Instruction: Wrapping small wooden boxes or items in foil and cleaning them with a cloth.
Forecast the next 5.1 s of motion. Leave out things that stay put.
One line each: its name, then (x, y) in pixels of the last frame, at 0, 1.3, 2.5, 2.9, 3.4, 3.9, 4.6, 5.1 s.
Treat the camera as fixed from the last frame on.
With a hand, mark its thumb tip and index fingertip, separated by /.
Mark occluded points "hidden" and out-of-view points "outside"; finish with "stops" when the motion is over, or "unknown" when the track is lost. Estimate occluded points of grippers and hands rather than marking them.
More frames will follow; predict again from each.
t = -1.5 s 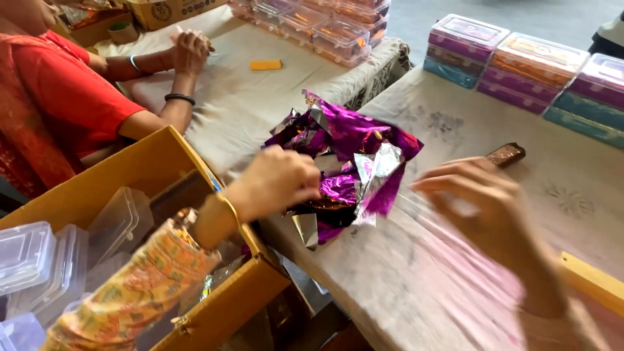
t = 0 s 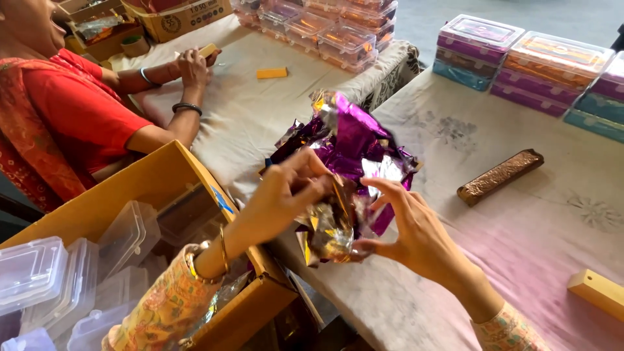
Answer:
copper and silver foil sheet: (333, 219) outside outside outside outside outside (612, 285) (608, 281)
small wooden box: (599, 292) (599, 292) hidden hidden hidden hidden hidden outside
left hand: (329, 185)/(326, 182) outside outside outside outside outside outside (621, 239)/outside
right hand: (358, 245)/(365, 186) outside outside outside outside outside outside outside

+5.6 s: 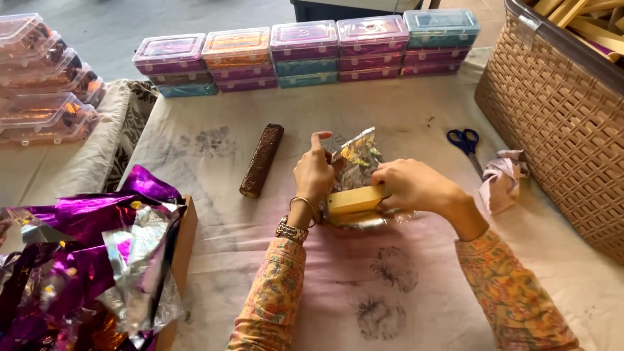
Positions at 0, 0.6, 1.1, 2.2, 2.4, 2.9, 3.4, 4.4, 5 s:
copper and silver foil sheet: (361, 171) (362, 175) (348, 170) (348, 170) (348, 170) (348, 170) (348, 170) (347, 168) (350, 177)
small wooden box: (361, 200) (359, 217) (367, 213) (372, 211) (372, 213) (370, 217) (379, 211) (368, 205) (361, 204)
left hand: (345, 161)/(326, 134) (360, 155)/(347, 130) (357, 222)/(352, 191) (363, 236)/(352, 202) (359, 232)/(355, 196) (360, 217)/(355, 201) (367, 224)/(371, 196) (345, 222)/(340, 213) (344, 219)/(335, 207)
right hand: (380, 208)/(376, 191) (380, 225)/(371, 203) (381, 222)/(373, 203) (379, 217)/(370, 195) (383, 226)/(369, 197) (376, 213)/(369, 197) (374, 214)/(370, 197) (375, 218)/(366, 196) (380, 212)/(370, 195)

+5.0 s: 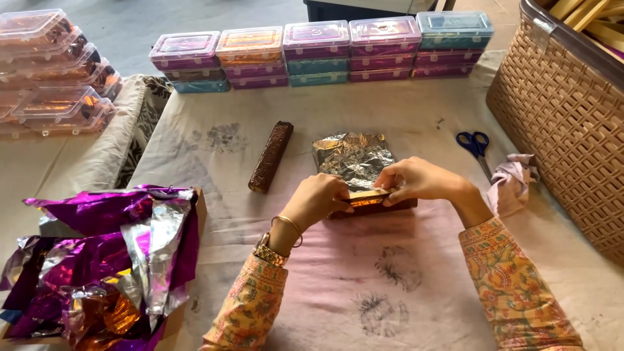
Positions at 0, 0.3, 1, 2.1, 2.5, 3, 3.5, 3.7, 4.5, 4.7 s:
copper and silver foil sheet: (359, 171) (362, 174) (360, 179) (360, 178) (357, 176) (360, 172) (367, 187) (367, 189) (362, 190) (370, 186)
left hand: (352, 212)/(343, 200) (345, 202)/(341, 195) (347, 203)/(337, 198) (361, 211)/(354, 201) (360, 211)/(355, 199) (356, 207)/(355, 192) (349, 215)/(347, 195) (347, 215)/(347, 193) (347, 180)/(329, 142) (366, 208)/(354, 168)
right hand: (387, 206)/(378, 189) (386, 199)/(384, 191) (383, 193)/(386, 193) (379, 189)/(378, 178) (391, 205)/(383, 187) (393, 199)/(384, 184) (390, 195)/(381, 188) (388, 193)/(381, 186) (396, 205)/(386, 189) (397, 206)/(387, 186)

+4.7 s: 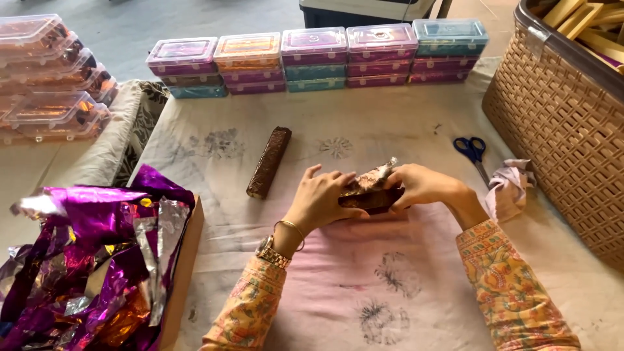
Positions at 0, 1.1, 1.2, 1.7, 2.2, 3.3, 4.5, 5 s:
copper and silver foil sheet: (369, 192) (374, 197) (374, 198) (361, 201) (367, 196) (366, 195) (361, 192) (355, 187)
small wooden box: (369, 199) (374, 199) (374, 199) (361, 201) (367, 196) (366, 195) (361, 192) (355, 187)
left hand: (365, 214)/(352, 175) (359, 202)/(361, 195) (358, 201)/(361, 196) (355, 197)/(359, 190) (352, 197)/(350, 197) (341, 195)/(344, 193) (344, 193)/(338, 190) (330, 186)/(324, 159)
right hand: (396, 211)/(385, 192) (391, 199)/(379, 154) (387, 205)/(368, 163) (380, 203)/(374, 188) (376, 195)/(376, 188) (381, 189)/(373, 183) (380, 190)/(375, 181) (380, 185)/(377, 178)

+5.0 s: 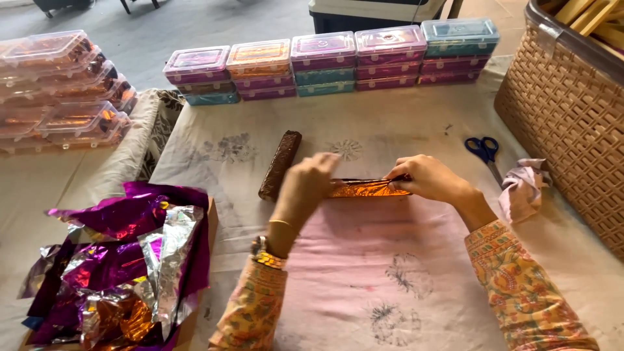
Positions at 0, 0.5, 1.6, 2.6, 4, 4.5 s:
copper and silver foil sheet: (366, 188) (380, 188) (372, 162) (313, 151) (300, 152) (298, 156)
small wooden box: (366, 188) (380, 188) (372, 162) (313, 151) (300, 152) (298, 156)
left hand: (341, 187)/(334, 161) (353, 186)/(365, 169) (356, 177)/(363, 168) (300, 175)/(296, 146) (310, 158)/(282, 144) (346, 157)/(335, 140)
right hand: (391, 186)/(388, 180) (399, 181)/(406, 177) (404, 178)/(396, 150) (400, 155)/(401, 148) (443, 159)/(447, 143) (512, 199)/(510, 181)

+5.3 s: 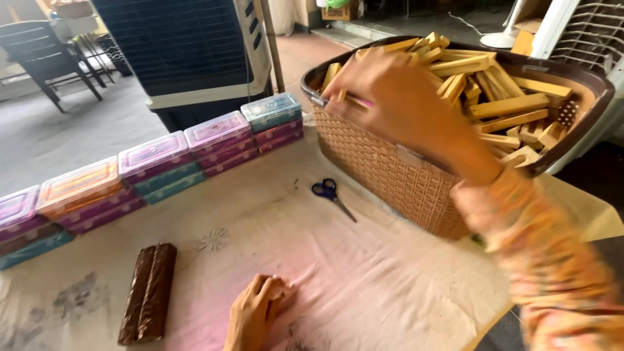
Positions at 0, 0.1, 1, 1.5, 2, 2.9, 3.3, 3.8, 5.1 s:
pale pink cloth: (283, 295) (284, 292) hidden hidden (284, 302) (284, 307) (266, 299) outside hidden
purple foil sheet: (365, 101) (365, 101) (365, 101) (365, 101) (360, 100) (368, 83) (394, 17) (109, 306) outside
right hand: (327, 109)/(332, 95) (368, 66)/(373, 58) (389, 128)/(373, 123) (463, 80)/(446, 60) (359, 110)/(356, 100) (377, 57)/(383, 62) (427, 1)/outside (169, 309)/(151, 312) outside

